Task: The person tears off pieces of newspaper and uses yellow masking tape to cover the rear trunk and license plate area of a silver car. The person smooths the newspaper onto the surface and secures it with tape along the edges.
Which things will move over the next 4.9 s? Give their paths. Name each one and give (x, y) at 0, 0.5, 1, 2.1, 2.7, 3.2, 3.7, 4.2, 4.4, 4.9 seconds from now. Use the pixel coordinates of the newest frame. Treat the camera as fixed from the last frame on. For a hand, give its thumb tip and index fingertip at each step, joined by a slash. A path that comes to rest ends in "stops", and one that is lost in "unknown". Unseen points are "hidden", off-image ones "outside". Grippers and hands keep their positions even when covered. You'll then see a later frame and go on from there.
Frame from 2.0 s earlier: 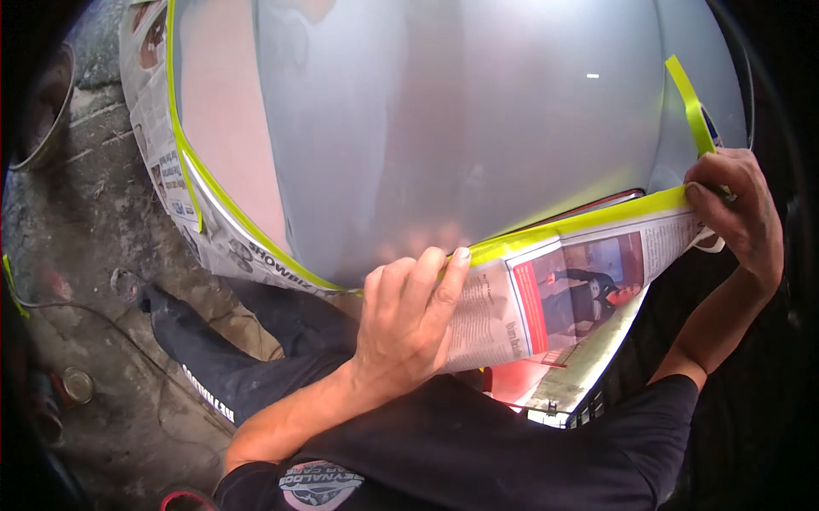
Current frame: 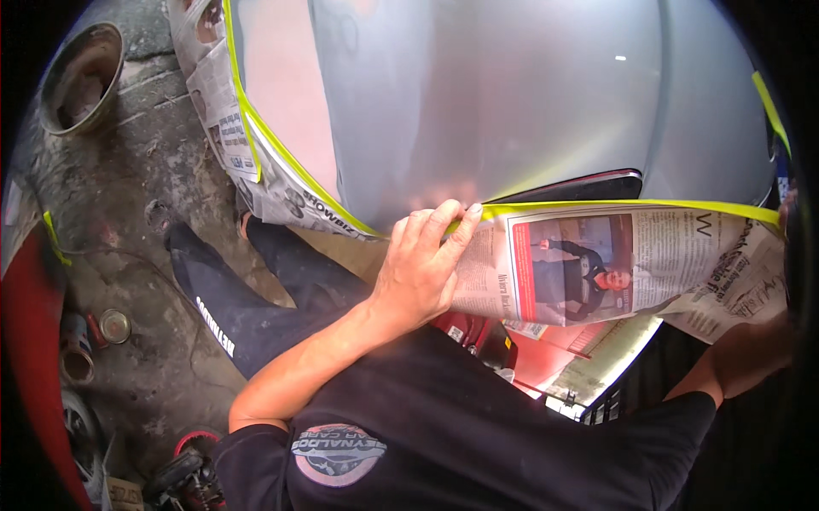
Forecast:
Golf & Leisure newspaper sheet with yellow taped edge: (614, 266) (613, 267) (619, 254) (630, 253) (638, 252) (644, 251) (649, 258) (644, 265) (640, 267) (642, 273)
roll of yellow masking tape: hidden (750, 150) (751, 139) (743, 131) (746, 146) (747, 160) (759, 192) (750, 247) (744, 253) (723, 263)
left hand: (443, 260)/(474, 209) (447, 264)/(480, 211) (455, 260)/(482, 209) (549, 263)/(567, 199) (576, 239)/(601, 181) (586, 221)/(618, 168) (576, 215)/(617, 169) (578, 205)/(614, 162) (572, 201)/(613, 160) (620, 244)/(639, 183)

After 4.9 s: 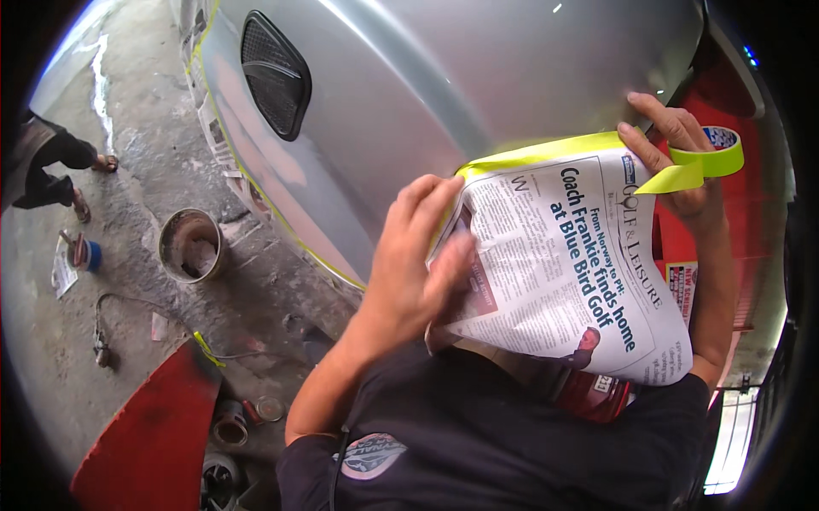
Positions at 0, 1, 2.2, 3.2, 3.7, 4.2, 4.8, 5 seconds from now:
Golf & Leisure newspaper sheet with yellow taped edge: (557, 255) (569, 252) (552, 263) (547, 268) (567, 266) (577, 241) (577, 236) (565, 231)
roll of yellow masking tape: (718, 151) (703, 133) (697, 125) (696, 124) (715, 103) (702, 83) (682, 89) (686, 57)
left hand: (473, 252)/(464, 189) (501, 324)/(516, 285) (278, 33)/outside (312, 95)/(343, 39) (473, 317)/(457, 236) (518, 310)/(516, 248) (501, 307)/(509, 286) (502, 305)/(516, 267)
right hand: (636, 154)/(627, 126) (629, 147)/(624, 120) (619, 140)/(618, 118) (615, 145)/(618, 121) (626, 113)/(617, 93) (657, 116)/(640, 96) (626, 118)/(628, 113) (622, 106)/(624, 101)

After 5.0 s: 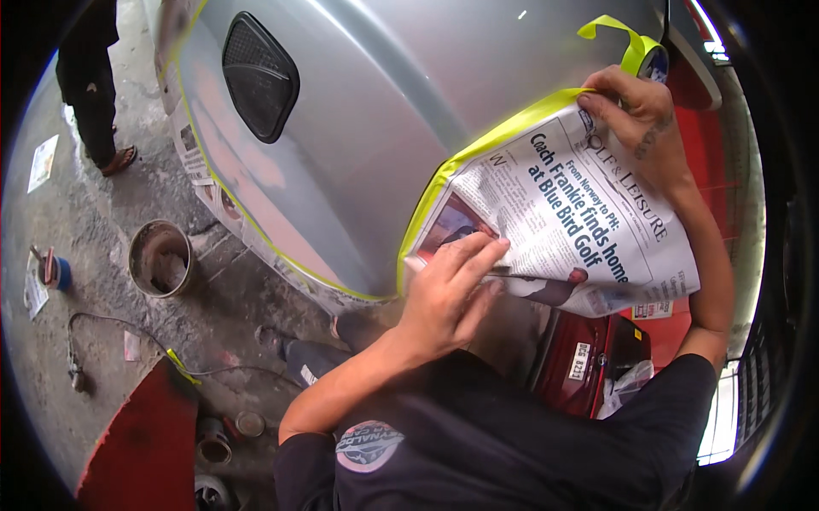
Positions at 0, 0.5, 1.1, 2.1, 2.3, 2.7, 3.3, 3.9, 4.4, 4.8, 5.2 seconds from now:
Golf & Leisure newspaper sheet with yellow taped edge: (544, 211) (549, 221) (542, 209) (527, 222) (516, 218) (512, 221) (559, 213) (516, 245) stops
roll of yellow masking tape: (646, 60) (639, 65) (630, 66) (666, 215) (600, 259) (606, 236) (614, 201) (567, 254) (532, 270) (513, 292) (501, 301)
short strip of yellow tape: hidden hidden hidden hidden hidden hidden hidden hidden hidden (598, 284) (546, 281)
left hand: (489, 286)/(501, 248) (461, 204)/(475, 166) (514, 211)/(498, 148) (430, 276)/(438, 235) (457, 308)/(466, 270) (449, 288)/(462, 259) (528, 270)/(544, 247) (560, 257)/(556, 238) (532, 275)/(535, 270) (528, 278)/(532, 273) (515, 280)/(527, 257)
right hand: (589, 103)/(590, 99) (587, 104)/(595, 99) (578, 99)/(588, 99) (644, 210)/(643, 188) (613, 227)/(590, 210) (580, 183)/(575, 155) (613, 213)/(621, 181) (578, 265)/(570, 252) (531, 278)/(523, 271) (517, 271)/(509, 270) (501, 288)/(496, 286)

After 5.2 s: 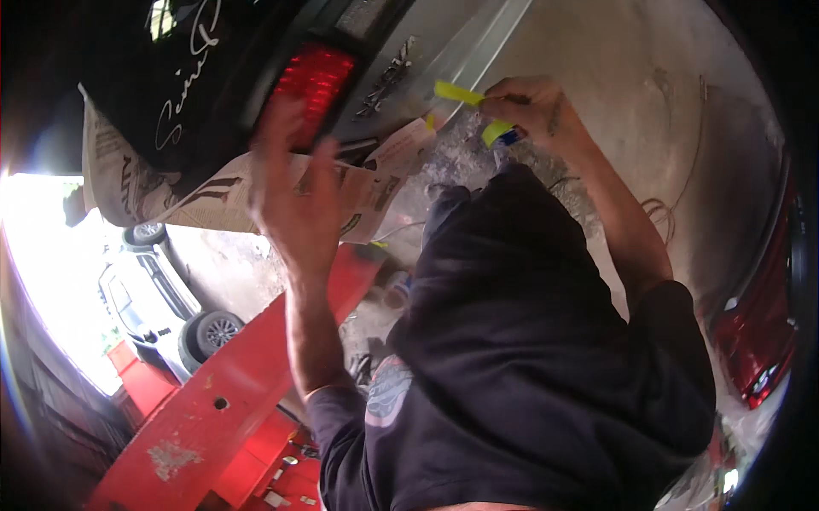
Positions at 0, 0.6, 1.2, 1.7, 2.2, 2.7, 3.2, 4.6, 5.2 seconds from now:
Golf & Leisure newspaper sheet with yellow taped edge: (224, 192) (204, 158) (199, 155) (216, 130) (205, 143) (216, 169) stops
roll of yellow masking tape: (502, 133) (472, 194) (364, 174) (390, 164) (378, 150) (374, 170) (366, 208) (348, 231) (414, 183)
short strip of yellow tape: (458, 93) (473, 163) (379, 159) (383, 159) (363, 139) stops
left hand: (346, 146)/(324, 107) (357, 96)/(358, 95) (373, 82)/(373, 80) (374, 91)/(375, 91) (372, 93)/(375, 92) (377, 190)/(389, 172) (366, 229)/(359, 208) (331, 241)/(328, 215) (319, 237)/(309, 235)
right hand: (484, 110)/(478, 110) (466, 167)/(462, 156) (372, 146)/(368, 141) (381, 139)/(383, 140) (360, 121)/(374, 122) (401, 129)/(402, 120) (385, 225)/(376, 209) (368, 234)/(368, 220) (405, 174)/(414, 169)

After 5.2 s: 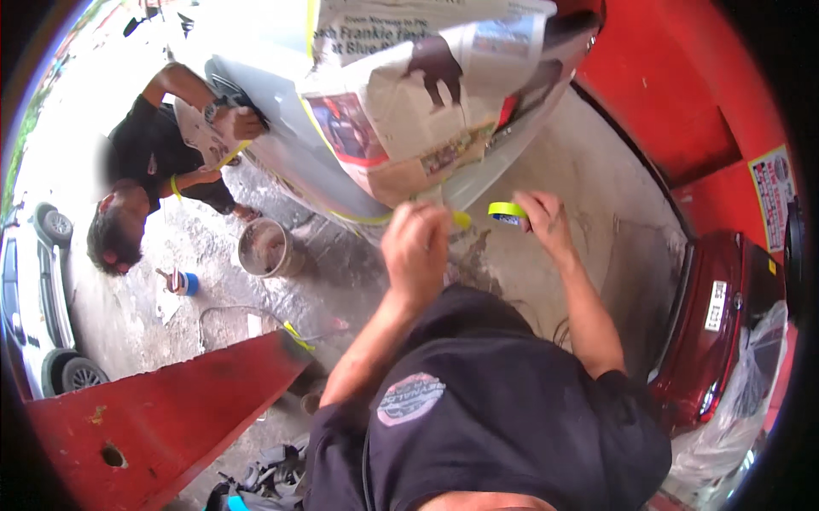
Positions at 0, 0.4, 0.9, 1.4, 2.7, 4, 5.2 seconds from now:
Golf & Leisure newspaper sheet with yellow taped edge: (416, 96) (416, 96) (405, 84) (409, 89) (408, 79) (444, 234) (444, 234)
roll of yellow masking tape: (508, 213) (483, 208) (504, 152) (495, 34) hidden (438, 413) outside
short strip of yellow tape: (459, 220) (461, 187) (488, 91) outside outside hidden hidden
left hand: (443, 222)/(443, 212) (437, 190)/(429, 165) (438, 14)/(442, 1) (422, 1)/outside (457, 38)/outside outside outside
right hand: (511, 201)/(506, 205) (479, 191)/(477, 191) (501, 109)/(493, 103) outside outside (440, 418)/(438, 418) outside

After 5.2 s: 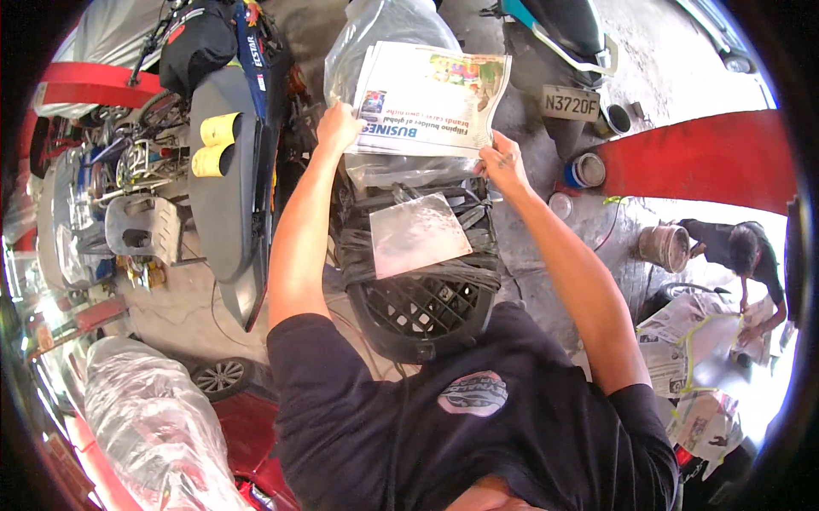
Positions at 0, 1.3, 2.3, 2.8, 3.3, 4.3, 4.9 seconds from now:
roll of yellow masking tape: (485, 166) (400, 107) hidden hidden hidden (530, 67) (525, 91)
folded stack of newspapers: (429, 102) (397, 106) (375, 133) stops
newspaper sheet with cat articles: hidden hidden (405, 70) (413, 30) (458, 10) (496, 76) (489, 96)
left hand: (361, 121)/(353, 114) (369, 137)/(367, 129) (351, 163)/(352, 158) (345, 87)/(320, 71) (276, 84)/(266, 86) (475, 42)/(480, 48) (482, 73)/(485, 67)
right hand: (482, 149)/(470, 135) (382, 142)/(379, 125) outside outside unknown

